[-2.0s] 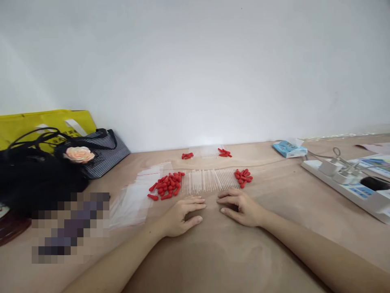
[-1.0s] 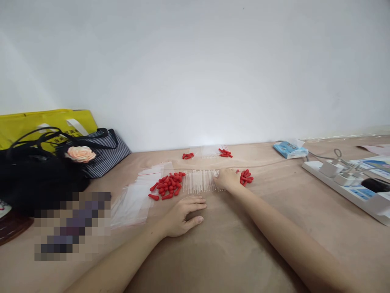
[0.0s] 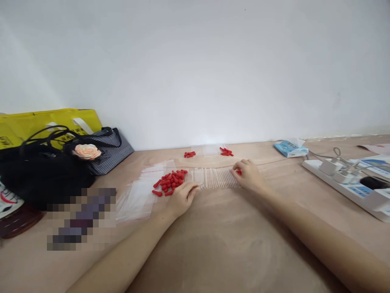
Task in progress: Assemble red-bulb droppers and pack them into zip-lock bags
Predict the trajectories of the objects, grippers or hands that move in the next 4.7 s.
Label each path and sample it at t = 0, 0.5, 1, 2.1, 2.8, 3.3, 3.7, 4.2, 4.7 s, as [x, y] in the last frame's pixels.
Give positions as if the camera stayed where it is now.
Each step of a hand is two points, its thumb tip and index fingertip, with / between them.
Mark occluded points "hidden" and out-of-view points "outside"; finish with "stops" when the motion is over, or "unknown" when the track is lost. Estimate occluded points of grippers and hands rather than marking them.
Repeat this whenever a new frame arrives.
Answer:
red rubber bulb: hidden [247, 173] [219, 180] [214, 192] [215, 193] [216, 194] [216, 194] [215, 196] [219, 194]
clear glass dropper tube: [199, 188] [203, 189] [202, 189] [206, 192] stops
left hand: [199, 188]/[200, 189] [201, 192]/[204, 191] [200, 191]/[202, 191] [203, 196]/[207, 193] [204, 196]/[209, 194] [206, 196]/[209, 194] [207, 196]/[208, 192] [208, 196]/[207, 198] [208, 196]/[208, 196]
right hand: [232, 170]/[233, 173] [244, 177]/[247, 178] [221, 181]/[219, 180] [215, 194]/[211, 194] [215, 194]/[212, 194] [213, 196]/[211, 194] [213, 197]/[211, 193] [213, 198]/[211, 196] [214, 199]/[213, 193]

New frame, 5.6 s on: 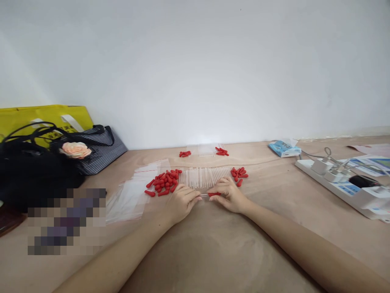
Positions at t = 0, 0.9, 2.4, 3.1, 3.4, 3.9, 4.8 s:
red rubber bulb: [214, 195] [215, 191] [239, 153] [250, 166] hidden hidden [247, 168]
clear glass dropper tube: [202, 195] [203, 193] [232, 167] [246, 176] [252, 180] stops
red rubber bulb: hidden hidden hidden hidden [241, 167] [241, 168] [213, 185]
clear glass dropper tube: hidden hidden hidden hidden hidden [195, 176] [200, 188]
left hand: [202, 197]/[202, 197] [203, 196]/[204, 197] [200, 193]/[199, 184] [195, 190]/[196, 191] [200, 180]/[194, 178] [204, 174]/[200, 172] [195, 189]/[198, 186]
right hand: [209, 199]/[207, 195] [208, 199]/[207, 194] [233, 156]/[230, 156] [244, 167]/[246, 168] [239, 167]/[239, 168] [235, 169]/[237, 170] [216, 186]/[213, 183]

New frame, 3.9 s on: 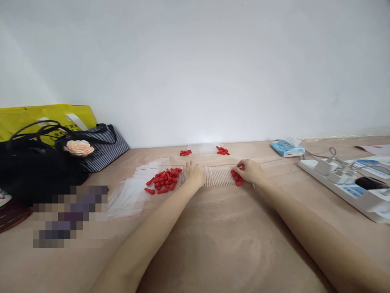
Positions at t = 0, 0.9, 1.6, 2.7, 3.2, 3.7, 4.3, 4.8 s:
red rubber bulb: [241, 167] [212, 184] [210, 188] [210, 193] [210, 195] [217, 182] [236, 158] [246, 166]
clear glass dropper tube: [195, 175] [198, 186] [200, 189] [200, 193] [200, 194] [202, 187] [239, 173] [252, 178]
left hand: [203, 173]/[199, 171] [194, 187]/[197, 185] [195, 191]/[199, 192] [196, 194]/[202, 197] [199, 195]/[203, 199] [196, 191]/[196, 195] [200, 194]/[201, 194] [200, 195]/[200, 197]
right hand: [234, 168]/[237, 169] [215, 185]/[212, 182] [212, 192]/[208, 191] [207, 197]/[206, 197] [206, 198]/[204, 198] [211, 186]/[211, 179] [235, 164]/[235, 163] [246, 168]/[248, 167]

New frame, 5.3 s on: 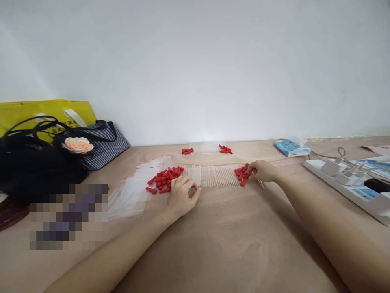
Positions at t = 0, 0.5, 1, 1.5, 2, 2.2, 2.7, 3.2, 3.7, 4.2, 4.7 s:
red rubber bulb: [250, 171] [225, 173] [220, 181] [218, 188] [218, 188] [217, 189] [217, 191] [218, 193] [216, 194] [221, 188] [219, 192]
clear glass dropper tube: hidden hidden [197, 174] [204, 193] [207, 192] stops
left hand: [198, 189]/[196, 191] [204, 175]/[199, 173] [204, 173]/[201, 173] [195, 196]/[193, 200] [203, 193]/[201, 195] [203, 191]/[201, 194] [205, 192]/[207, 195] [206, 194]/[208, 197] [205, 195]/[208, 198] [203, 191]/[205, 193] [203, 193]/[204, 198]
right hand: [251, 179]/[249, 177] [228, 174]/[228, 175] [222, 183]/[222, 183] [217, 192]/[215, 191] [216, 192]/[213, 190] [216, 192]/[212, 190] [216, 194]/[212, 194] [214, 197]/[214, 197] [211, 197]/[212, 198] [216, 193]/[216, 190] [215, 196]/[214, 195]

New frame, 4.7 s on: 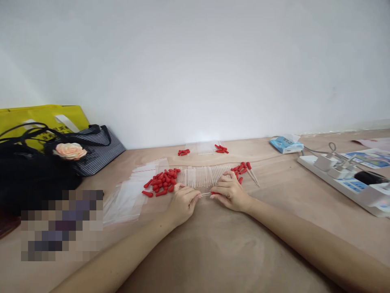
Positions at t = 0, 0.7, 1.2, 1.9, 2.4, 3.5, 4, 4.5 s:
red rubber bulb: [214, 193] [221, 166] [245, 163] hidden hidden [239, 164] stops
clear glass dropper tube: [204, 194] [213, 182] [251, 178] hidden hidden [250, 178] stops
red rubber bulb: hidden hidden hidden [243, 170] [231, 169] [210, 191] stops
clear glass dropper tube: hidden hidden hidden hidden [189, 176] [193, 187] [199, 191] [201, 195]
left hand: [199, 194]/[201, 200] [202, 192]/[203, 189] [200, 193]/[201, 194] [192, 180]/[188, 179] [198, 173]/[193, 173] [191, 190]/[194, 189] [193, 193]/[200, 194] [196, 195]/[204, 195]
right hand: [212, 197]/[211, 196] [217, 172]/[211, 170] [243, 167]/[246, 169] [244, 173]/[243, 175] [230, 171]/[229, 171] [210, 195]/[204, 193] [210, 195]/[203, 193] [210, 197]/[206, 198]

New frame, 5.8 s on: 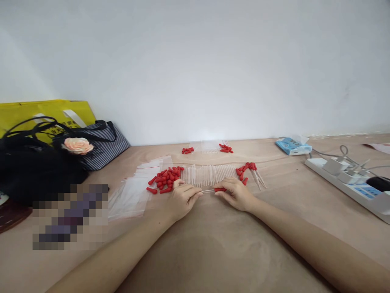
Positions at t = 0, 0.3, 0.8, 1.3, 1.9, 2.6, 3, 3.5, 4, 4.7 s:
red rubber bulb: [219, 190] [220, 188] [222, 180] [249, 160] [247, 162] [243, 164] stops
clear glass dropper tube: [207, 191] [207, 191] [209, 188] [255, 176] [253, 176] stops
red rubber bulb: hidden hidden hidden hidden [245, 172] [220, 178] [217, 187] [222, 183] [216, 187] [214, 191]
clear glass dropper tube: hidden hidden hidden hidden hidden hidden [190, 174] [198, 168] [201, 188] [204, 190]
left hand: [202, 193]/[204, 193] [200, 192]/[202, 196] [204, 192]/[205, 196] [206, 194]/[207, 193] [205, 194]/[206, 197] [197, 173]/[192, 172] [198, 170]/[194, 171] [200, 166]/[199, 169] [196, 189]/[201, 190] [200, 191]/[204, 192]
right hand: [216, 194]/[214, 192] [217, 192]/[215, 192] [215, 186]/[216, 184] [247, 163]/[253, 154] [245, 179]/[244, 178] [224, 181]/[214, 176] [220, 191]/[214, 189] [225, 185]/[220, 184] [219, 189]/[213, 188] [214, 194]/[208, 192]

